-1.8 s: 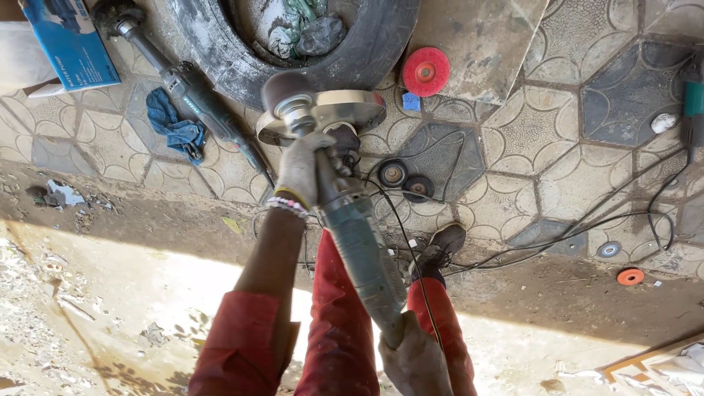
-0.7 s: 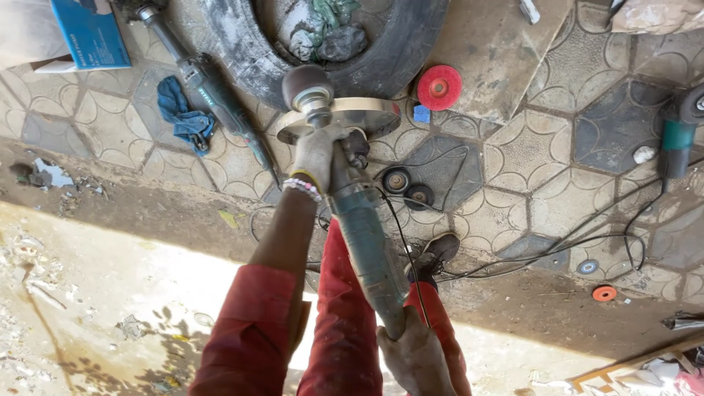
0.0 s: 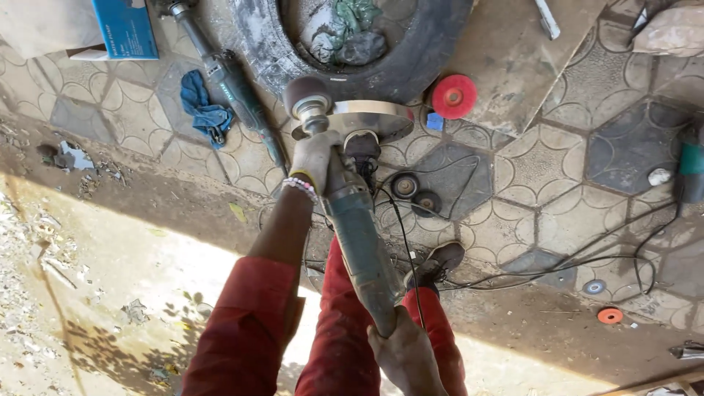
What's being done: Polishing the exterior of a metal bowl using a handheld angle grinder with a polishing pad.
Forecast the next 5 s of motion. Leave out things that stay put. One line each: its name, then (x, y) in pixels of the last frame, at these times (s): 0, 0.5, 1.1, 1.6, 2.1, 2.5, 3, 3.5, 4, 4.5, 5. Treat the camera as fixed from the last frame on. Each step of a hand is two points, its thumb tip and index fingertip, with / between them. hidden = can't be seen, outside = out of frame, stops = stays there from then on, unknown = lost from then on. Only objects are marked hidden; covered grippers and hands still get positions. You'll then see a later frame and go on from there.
teal grinder with brown polishing drum: (350, 217) (414, 215) (348, 209) (408, 216) (355, 215) (423, 220) (381, 207) (424, 211) (341, 215) (351, 212) (368, 213)
left hand: (342, 140)/(339, 143) (415, 138)/(411, 137) (340, 133)/(335, 132) (408, 140)/(401, 137) (350, 143)/(343, 143) (428, 151)/(423, 146) (383, 131)/(375, 131) (431, 146)/(427, 143) (328, 141)/(328, 146) (335, 141)/(335, 143) (365, 140)/(356, 140)
right hand: (371, 327)/(388, 321) (408, 327)/(417, 319) (364, 317)/(379, 307) (403, 329)/(416, 318) (374, 330)/(389, 325) (411, 335)/(419, 323) (394, 325)/(409, 315) (414, 324)/(424, 317) (368, 321)/(383, 312) (379, 319)/(395, 313) (380, 332)/(400, 322)

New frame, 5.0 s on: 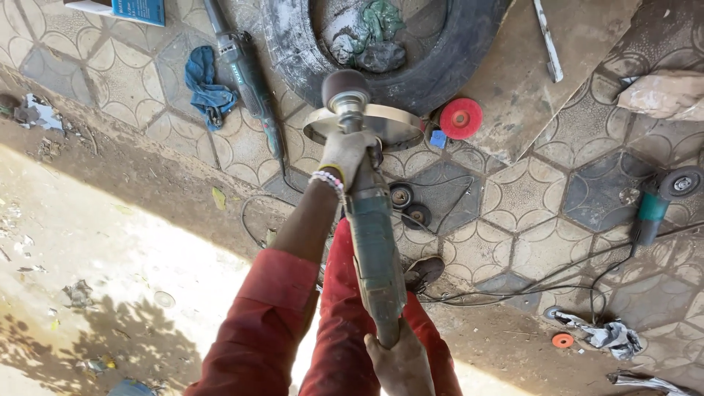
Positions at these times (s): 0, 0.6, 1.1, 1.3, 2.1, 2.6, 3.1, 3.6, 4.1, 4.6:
teal grinder with brown polishing drum: (370, 216) (350, 219) (342, 220) (347, 221) (334, 217) (341, 254) (350, 280) (387, 256) (412, 230) (357, 216)
shallow round metal bowl: (364, 128) (364, 128) (364, 128) (364, 128) (364, 128) (364, 128) (362, 132) (379, 120) stops
left hand: (379, 143)/(368, 142) (348, 152)/(345, 150) (342, 152)/(337, 150) (349, 150)/(341, 149) (329, 148)/(321, 153) (308, 176)/(307, 186) (319, 209)/(314, 217) (384, 169)/(376, 170) (420, 153)/(425, 153) (365, 143)/(362, 143)
right hand: (366, 335)/(385, 327) (360, 335)/(376, 330) (358, 332)/(373, 329) (361, 336)/(375, 332) (354, 327)/(370, 323) (377, 142)/(383, 104) (421, 130)/(415, 121) (435, 341)/(419, 334) (400, 349)/(409, 340) (365, 338)/(372, 327)

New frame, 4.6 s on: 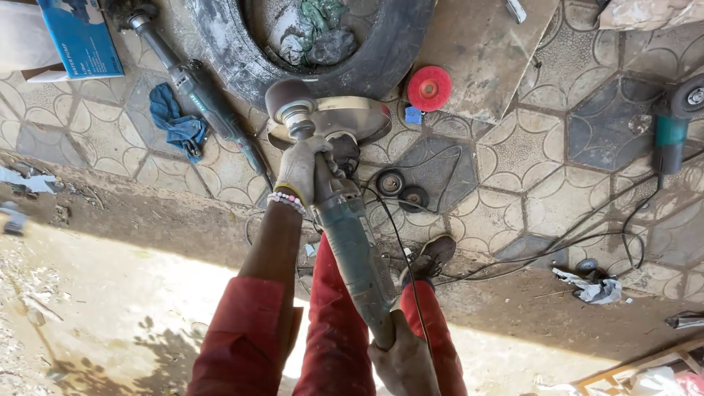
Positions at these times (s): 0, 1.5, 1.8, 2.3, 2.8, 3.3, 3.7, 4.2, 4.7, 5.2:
teal grinder with brown polishing drum: (342, 220) (346, 224) (347, 223) (346, 218) (396, 211) (344, 209) (409, 215) (365, 221) (342, 218) (406, 215)
left hand: (332, 146)/(329, 147) (338, 147)/(334, 149) (340, 148)/(336, 145) (343, 134)/(334, 136) (392, 136)/(386, 136) (333, 128)/(333, 133) (407, 134)/(403, 136) (353, 142)/(351, 143) (325, 143)/(322, 145) (403, 138)/(399, 137)
right hand: (379, 340)/(384, 327) (372, 342)/(383, 330) (373, 342)/(382, 326) (370, 345)/(383, 332) (407, 344)/(418, 316) (378, 335)/(387, 310) (416, 340)/(429, 334) (412, 331)/(407, 320) (383, 333)/(388, 323) (418, 341)/(431, 330)

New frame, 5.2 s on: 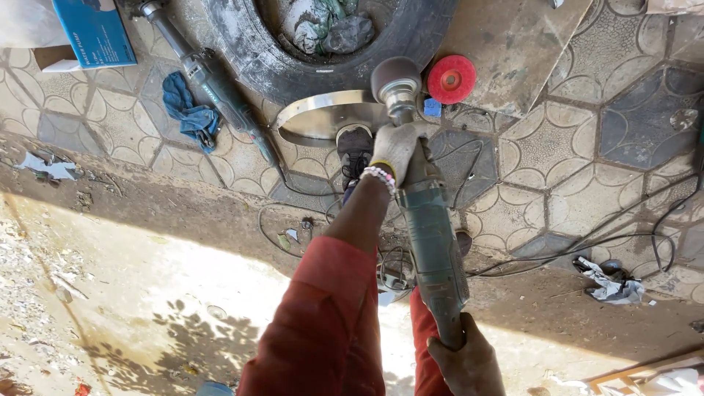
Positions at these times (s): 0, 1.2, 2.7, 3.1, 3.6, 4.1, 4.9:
teal grinder with brown polishing drum: (425, 213) (331, 224) (341, 215) (389, 219) (340, 212) (336, 213) (345, 207)
left hand: (424, 133)/(420, 131) (315, 150)/(311, 152) (323, 140)/(320, 143) (371, 139)/(367, 138) (319, 143)/(318, 142) (317, 143)/(317, 142) (334, 131)/(330, 127)
right hand: (432, 342)/(446, 330) (377, 340)/(388, 327) (385, 337)/(394, 323) (416, 345)/(427, 324) (378, 338)/(388, 320) (377, 335)/(384, 323) (372, 340)/(383, 328)

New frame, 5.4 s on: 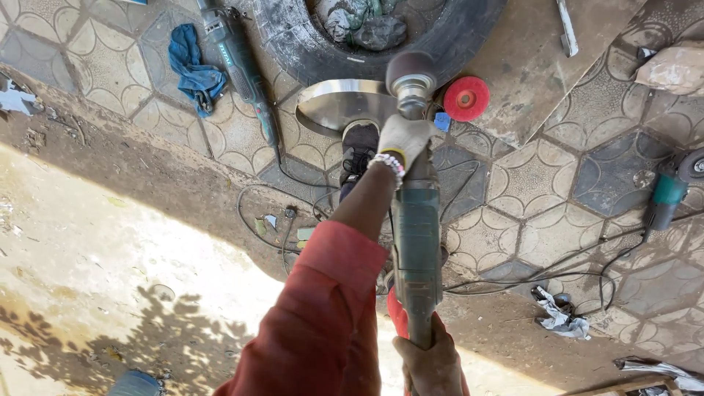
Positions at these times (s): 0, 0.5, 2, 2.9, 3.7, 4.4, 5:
teal grinder with brown polishing drum: (417, 209) (388, 207) (363, 262) (418, 209) (413, 206) (379, 199) (373, 199)
left hand: (428, 137)/(423, 130) (395, 128)/(388, 122) (334, 181)/(331, 190) (431, 127)/(427, 131) (430, 126)/(428, 126) (384, 123)/(381, 124) (378, 126)/(376, 124)
right hand: (397, 339)/(403, 319) (388, 337)/(403, 311) (458, 98)/(461, 100) (409, 341)/(422, 329) (400, 340)/(409, 326) (376, 328)/(383, 317) (375, 326)/(385, 319)

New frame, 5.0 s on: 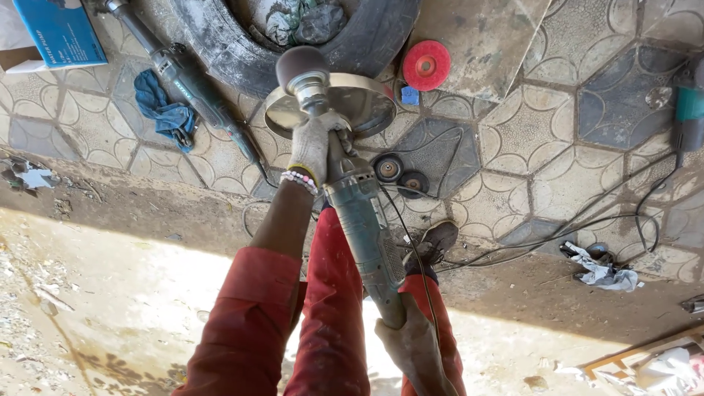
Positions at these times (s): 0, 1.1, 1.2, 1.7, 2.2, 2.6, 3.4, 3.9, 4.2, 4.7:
teal grinder with brown polishing drum: (353, 199) (363, 202) (374, 197) (334, 193) (328, 198) (334, 201) (339, 186) (336, 193) (355, 189) (329, 194)
left hand: (339, 125)/(337, 124) (357, 125)/(352, 125) (368, 122)/(365, 123) (315, 116)/(313, 122) (309, 126)/(304, 130) (310, 133)/(311, 129) (320, 112)/(321, 114) (317, 115)/(316, 120) (348, 108)/(347, 109) (323, 104)/(320, 112)
right hand: (384, 323)/(394, 315) (384, 330)/(395, 307) (389, 328)/(408, 287) (375, 316)/(380, 297) (380, 319)/(387, 305) (390, 323)/(398, 309) (384, 317)/(395, 305) (375, 323)/(384, 305) (379, 327)/(390, 304) (353, 331)/(363, 316)

